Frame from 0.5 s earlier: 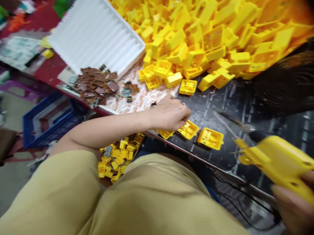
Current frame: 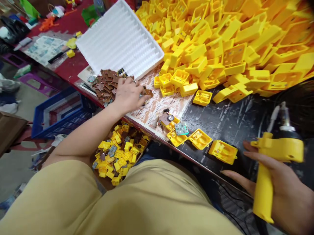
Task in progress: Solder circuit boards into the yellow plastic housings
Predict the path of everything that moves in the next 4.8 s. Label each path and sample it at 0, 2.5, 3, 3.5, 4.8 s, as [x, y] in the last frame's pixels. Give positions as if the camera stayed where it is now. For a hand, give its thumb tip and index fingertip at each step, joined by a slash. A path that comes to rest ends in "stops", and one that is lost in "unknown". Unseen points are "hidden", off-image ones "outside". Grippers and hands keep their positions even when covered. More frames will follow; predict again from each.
yellow soldering gun: hidden [283, 188] [310, 174] [258, 139] [292, 147]
yellow plastic housing: [223, 151] [223, 151] [223, 151] [227, 141] [262, 148]
left hand: [148, 96]/[143, 96] [208, 127]/[202, 129] [182, 97]/[183, 96] unknown

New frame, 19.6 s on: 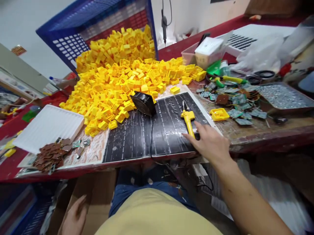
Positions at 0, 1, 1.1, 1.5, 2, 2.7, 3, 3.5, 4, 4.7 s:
yellow soldering gun: [188, 119] [187, 116] [189, 124] [173, 126] [176, 95] [168, 93] [165, 118] [142, 122] [144, 126] [137, 124]
empty cardboard box: [92, 199] [78, 186] stops
yellow plastic housing: hidden hidden hidden hidden hidden [133, 134] [133, 134] [132, 135] [133, 139] [125, 136]
left hand: [85, 205]/[86, 202] [189, 110]/[188, 120] [190, 119]/[189, 128] [148, 138]/[159, 127] [88, 115]/[90, 112] [116, 120]/[116, 112] [109, 125]/[111, 116] [111, 138]/[113, 127] [119, 140]/[118, 129] [125, 150]/[122, 140]
right hand: [185, 132]/[195, 122] [179, 174]/[177, 166] unknown

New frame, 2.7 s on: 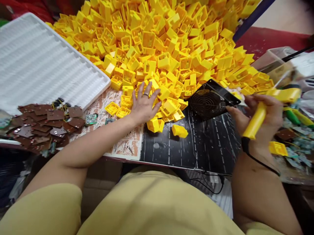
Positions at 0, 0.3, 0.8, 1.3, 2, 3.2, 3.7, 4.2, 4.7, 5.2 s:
yellow soldering gun: [267, 104] [259, 139] [188, 119] [195, 126] [183, 119] [185, 139] [186, 137] [187, 135] [166, 123] [177, 123]
yellow plastic housing: hidden hidden hidden hidden [165, 145] [164, 148] [179, 148] stops
yellow plastic housing: [180, 131] [180, 131] [178, 134] [184, 141] [177, 135] [178, 148] [182, 149] [187, 149] [193, 150] [193, 150]
small brown circuit board: [98, 132] [98, 132] [98, 132] [98, 132] [98, 132] [98, 132] [102, 134] [107, 136] [129, 144] hidden
left hand: [159, 104]/[159, 91] [156, 111]/[157, 97] [156, 131]/[160, 115] [158, 134]/[159, 118] [172, 153]/[164, 136] [162, 155]/[163, 139] [122, 133]/[114, 130] [109, 136]/[104, 136] [137, 140]/[127, 138] [134, 136]/[137, 132]
right hand: [226, 109]/[250, 100] [236, 146]/[242, 144] [176, 137]/[181, 125] [182, 147]/[185, 135] [175, 135]/[177, 128] [181, 156]/[179, 149] unknown

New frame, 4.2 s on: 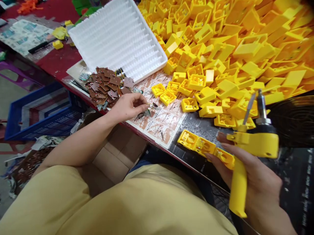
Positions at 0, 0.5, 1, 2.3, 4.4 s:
yellow soldering gun: [248, 149] [220, 120] [236, 123] [238, 141] [236, 172]
yellow plastic housing: [188, 140] [188, 140] [188, 140] [184, 156] [188, 135]
yellow plastic housing: [206, 148] [206, 148] [206, 148] [206, 148] [218, 147]
yellow plastic housing: [241, 165] [250, 169] stops
small brown circuit board: [146, 110] [166, 124] hidden [170, 134] hidden
left hand: [151, 108]/[145, 107] [181, 121]/[168, 117] [175, 118]/[178, 117] [196, 129]/[191, 130] [182, 131]/[181, 132]
right hand: [210, 153]/[226, 139] [191, 130]/[200, 122] [203, 131]/[203, 121] [191, 160]/[207, 143] [227, 180]/[244, 185]

